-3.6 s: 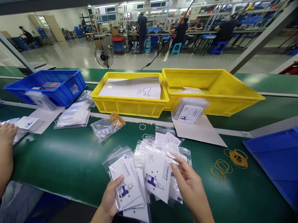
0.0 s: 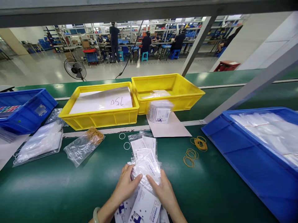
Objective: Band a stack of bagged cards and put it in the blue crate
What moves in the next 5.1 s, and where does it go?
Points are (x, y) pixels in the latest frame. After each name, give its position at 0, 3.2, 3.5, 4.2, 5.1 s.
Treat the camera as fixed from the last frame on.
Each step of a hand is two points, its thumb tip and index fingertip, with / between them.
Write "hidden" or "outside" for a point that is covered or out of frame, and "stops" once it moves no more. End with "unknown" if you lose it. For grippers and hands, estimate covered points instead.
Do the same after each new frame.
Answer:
stack of bagged cards: (143, 183) hidden (128, 191) (125, 198) (120, 178)

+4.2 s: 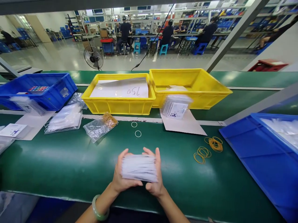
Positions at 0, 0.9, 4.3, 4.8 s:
stack of bagged cards: (139, 168) (134, 155) (126, 112) (126, 112)
stack of bagged cards: (176, 107) (176, 107) (121, 177) (124, 179)
left hand: (141, 186)/(127, 151) (133, 172)/(135, 151) (111, 176)/(119, 172) (111, 180)/(117, 176)
right hand: (151, 187)/(157, 147) (129, 165)/(125, 158) (133, 175)/(129, 163) (138, 177)/(135, 167)

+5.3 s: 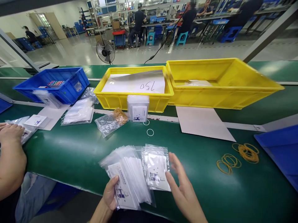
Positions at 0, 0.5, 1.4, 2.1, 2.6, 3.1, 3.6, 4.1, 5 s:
stack of bagged cards: (133, 175) (132, 175) (133, 180) (134, 176) (138, 180) (137, 180) (140, 179) stops
right hand: (166, 170)/(168, 156) (168, 168)/(168, 155) (156, 174)/(151, 184) (173, 166)/(171, 159) (154, 176)/(151, 180) (152, 177)/(150, 181) (155, 175)/(152, 167) (160, 170)/(159, 155) (164, 163)/(163, 169)

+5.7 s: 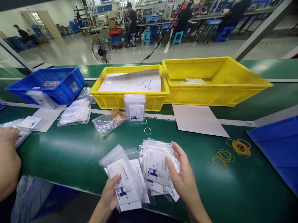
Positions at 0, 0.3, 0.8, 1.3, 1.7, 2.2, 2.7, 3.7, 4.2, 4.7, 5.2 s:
stack of bagged cards: (139, 175) (140, 176) (141, 173) (140, 169) (137, 169) (136, 169) (136, 170) (136, 171) (136, 169) (138, 171) (139, 169)
left hand: (122, 173)/(124, 171) (123, 173)/(125, 170) (123, 173)/(126, 168) (122, 169)/(125, 164) (118, 167)/(120, 164) (117, 168)/(120, 164) (117, 168)/(120, 162) (117, 168)/(119, 160) (116, 169)/(119, 162) (120, 170)/(123, 159) (116, 166)/(119, 160)
right hand: (167, 158)/(168, 147) (150, 166)/(153, 181) (141, 166)/(139, 176) (138, 164)/(138, 167) (146, 158)/(148, 147) (149, 154)/(152, 144) (151, 154)/(153, 147) (152, 155)/(151, 151) (149, 156)/(147, 158) (127, 168)/(127, 178) (146, 158)/(149, 146)

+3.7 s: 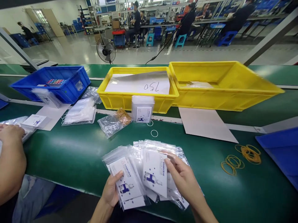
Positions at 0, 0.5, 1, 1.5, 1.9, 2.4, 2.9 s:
stack of bagged cards: (145, 175) (146, 173) (149, 175) (149, 174) (152, 174) stops
left hand: (125, 171)/(125, 163) (124, 172)/(126, 165) (130, 173)/(131, 162) (125, 169)/(126, 163) (131, 173)/(134, 167) (130, 172)/(131, 161) (128, 169)/(127, 158)
right hand: (165, 159)/(161, 155) (161, 161)/(157, 162) (139, 172)/(137, 183) (158, 162)/(159, 149) (148, 171)/(146, 174) (150, 170)/(151, 179) (149, 170)/(145, 169)

